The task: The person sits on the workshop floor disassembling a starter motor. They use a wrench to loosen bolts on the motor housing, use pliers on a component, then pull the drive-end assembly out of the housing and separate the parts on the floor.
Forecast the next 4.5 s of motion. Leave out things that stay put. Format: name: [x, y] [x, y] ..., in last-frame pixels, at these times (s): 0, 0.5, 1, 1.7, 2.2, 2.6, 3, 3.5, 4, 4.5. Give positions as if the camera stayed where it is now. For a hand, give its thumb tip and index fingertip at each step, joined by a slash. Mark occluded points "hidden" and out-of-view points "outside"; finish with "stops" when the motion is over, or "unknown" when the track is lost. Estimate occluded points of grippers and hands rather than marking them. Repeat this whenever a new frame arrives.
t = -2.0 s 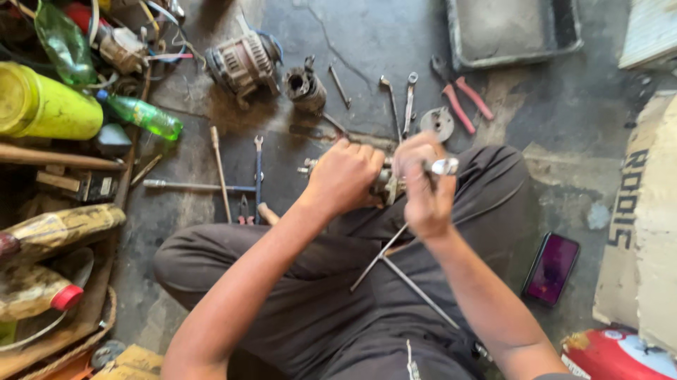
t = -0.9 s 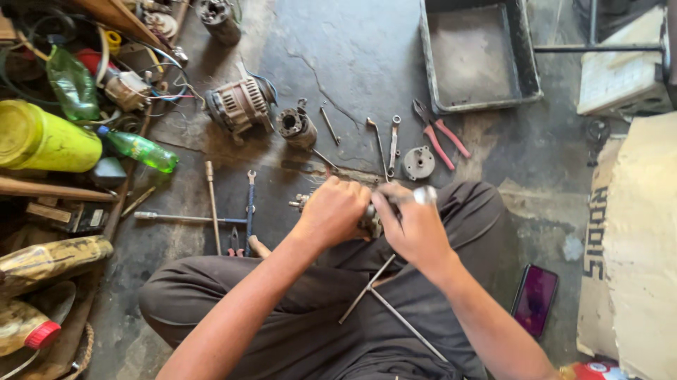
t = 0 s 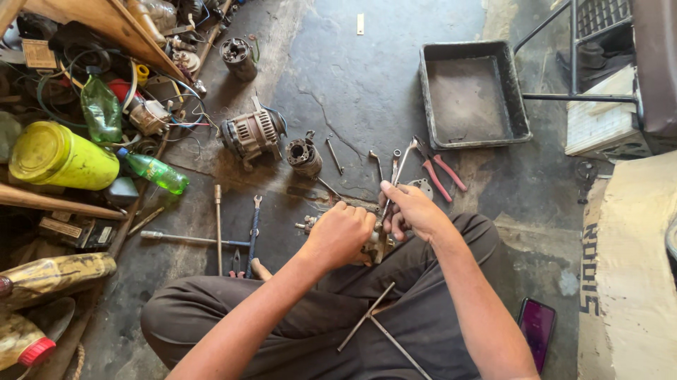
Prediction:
long silver ring wrench: [397, 176] [410, 218] [419, 180] [432, 224] [404, 175] [425, 201] [404, 175] [409, 226] [406, 174] [413, 233]
right hand: [385, 183]/[382, 204] [385, 216]/[386, 222] [396, 195]/[390, 213] [398, 221]/[396, 227] [386, 191]/[385, 209] [400, 203]/[399, 212] [390, 186]/[385, 207] [385, 224]/[389, 224] [391, 186]/[386, 207] [388, 227]/[390, 228]

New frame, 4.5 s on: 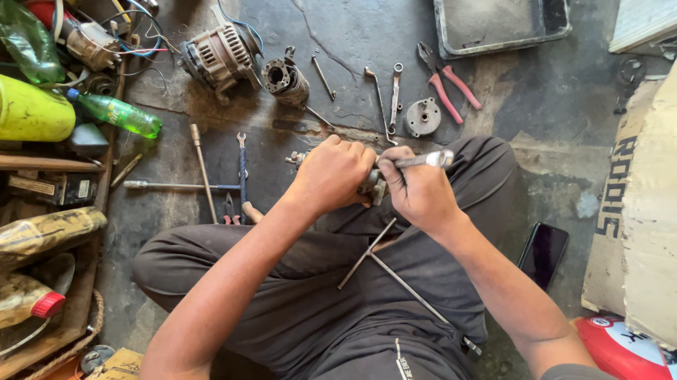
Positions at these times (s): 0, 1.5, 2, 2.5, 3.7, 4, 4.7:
long silver ring wrench: [413, 161] [415, 99] [410, 105] [425, 110] [410, 95] [402, 102] [416, 100]
right hand: [383, 157]/[386, 158] [393, 118]/[390, 139] [385, 130]/[387, 142] [397, 128]/[395, 141] [391, 117]/[386, 140] [386, 113]/[381, 138] [395, 116]/[388, 138]

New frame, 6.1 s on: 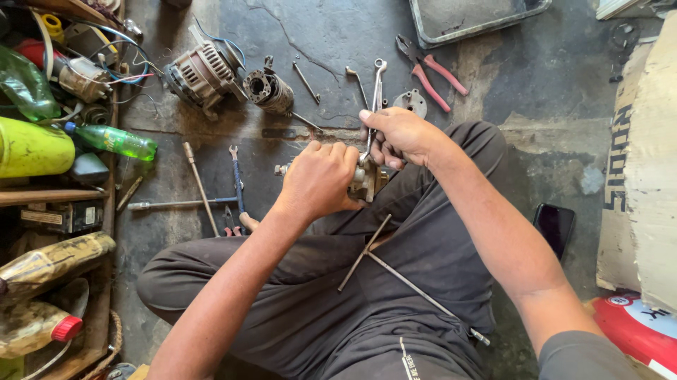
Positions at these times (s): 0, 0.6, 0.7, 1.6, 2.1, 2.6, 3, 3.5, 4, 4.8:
long silver ring wrench: [373, 109] [380, 90] [394, 124] [383, 95] [430, 137] [387, 97] [431, 146] [376, 129] [371, 121] [381, 122]
right hand: [363, 110]/[365, 136] [364, 115]/[365, 134] [365, 147]/[369, 148] [369, 110]/[367, 137] [388, 147]/[385, 154] [374, 104]/[369, 131] [400, 148]/[393, 151] [366, 161]/[366, 158] stops

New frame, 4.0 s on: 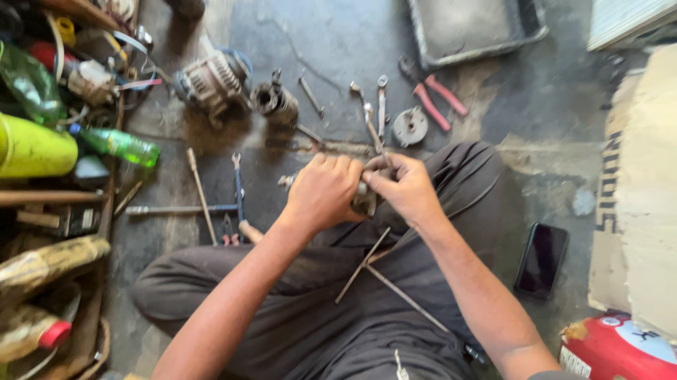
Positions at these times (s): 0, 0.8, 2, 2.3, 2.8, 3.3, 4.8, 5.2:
long silver ring wrench: [374, 137] [384, 139] [373, 147] [382, 141] [373, 141] [377, 115] [360, 118] [360, 118]
starter motor drive housing with armature: [360, 192] [361, 189] [361, 189] [361, 188] [361, 189] [362, 187] [340, 178] [354, 187]
cylindrical starter solenoid: [296, 182] [297, 179] [297, 181] [296, 181] [296, 181] [296, 181] [381, 160] [399, 167]
left hand: [360, 218]/[351, 177] [362, 215]/[350, 175] [363, 218]/[350, 176] [362, 216]/[349, 176] [363, 218]/[350, 176] [362, 217]/[349, 177] [321, 201]/[290, 159] [374, 214]/[348, 165]
right hand: [367, 174]/[367, 170] [372, 173]/[369, 167] [371, 169]/[368, 167] [374, 168]/[369, 165] [369, 173]/[366, 169] [365, 124]/[375, 122] [375, 182]/[372, 151] [392, 192]/[381, 161]

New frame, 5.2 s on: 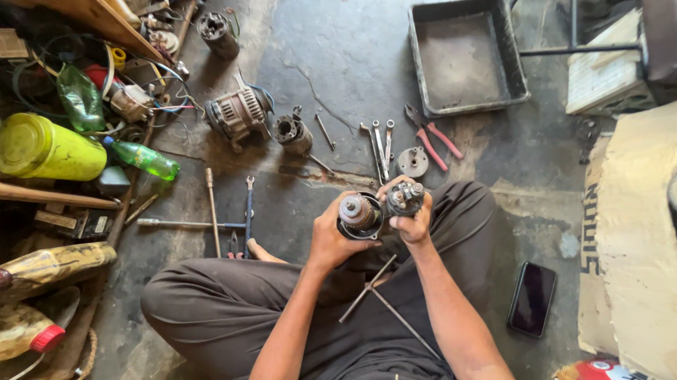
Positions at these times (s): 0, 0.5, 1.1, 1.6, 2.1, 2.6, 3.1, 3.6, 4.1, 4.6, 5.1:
starter motor drive housing with armature: [362, 214] [368, 217] [371, 217] [371, 216] [371, 218] [373, 218] [374, 219] [368, 212] [352, 204] [359, 213] [355, 221]
cylindrical starter solenoid: [404, 198] [433, 196] [412, 141] [388, 154] stops
small metal solenoid plunger: hidden hidden [406, 207] [407, 207] [396, 213] [391, 177] [402, 180] stops
left hand: [378, 241]/[357, 195] [375, 242]/[356, 193] [381, 242]/[352, 190] [384, 231]/[370, 196] [383, 229]/[369, 197] [385, 231]/[371, 200] [384, 233]/[369, 200] [378, 215]/[366, 195] [323, 194]/[344, 178] [328, 196]/[342, 189] [317, 198]/[327, 194]
right hand: [397, 222]/[387, 193] [413, 217]/[415, 183] [397, 150]/[402, 146] [393, 156]/[406, 145] [395, 218]/[399, 202] [382, 183]/[389, 166] [424, 190]/[426, 182] [386, 244]/[394, 199] [355, 247]/[379, 188] [366, 248]/[386, 200] [373, 255]/[388, 209]

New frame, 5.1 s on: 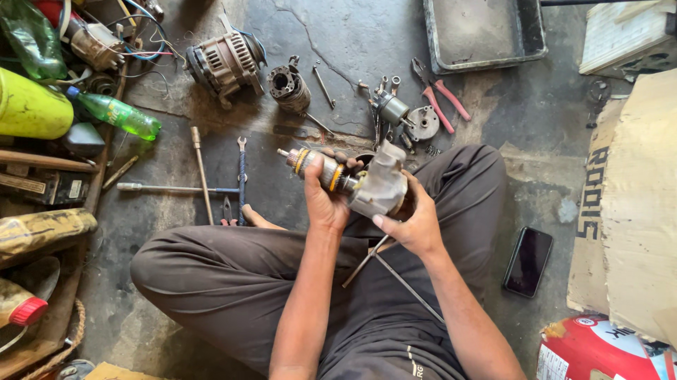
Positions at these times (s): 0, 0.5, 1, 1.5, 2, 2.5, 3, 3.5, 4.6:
starter motor drive housing with armature: [358, 184] [369, 197] [381, 184] [386, 179] [381, 180] stops
left hand: [318, 159]/[328, 155] [377, 194]/[369, 177] [400, 182]/[385, 161] [392, 192]/[385, 158] [384, 198]/[379, 160] [384, 203]/[376, 162] [388, 200]/[376, 160] [387, 199]/[377, 155] [381, 200]/[377, 157]
right hand: [377, 219]/[393, 171] [375, 231]/[392, 180] [384, 203]/[405, 176] [401, 193]/[422, 177] [389, 184]/[409, 178] [385, 185]/[407, 176] [388, 182]/[406, 174] [387, 178]/[406, 171] [442, 117]/[451, 97]

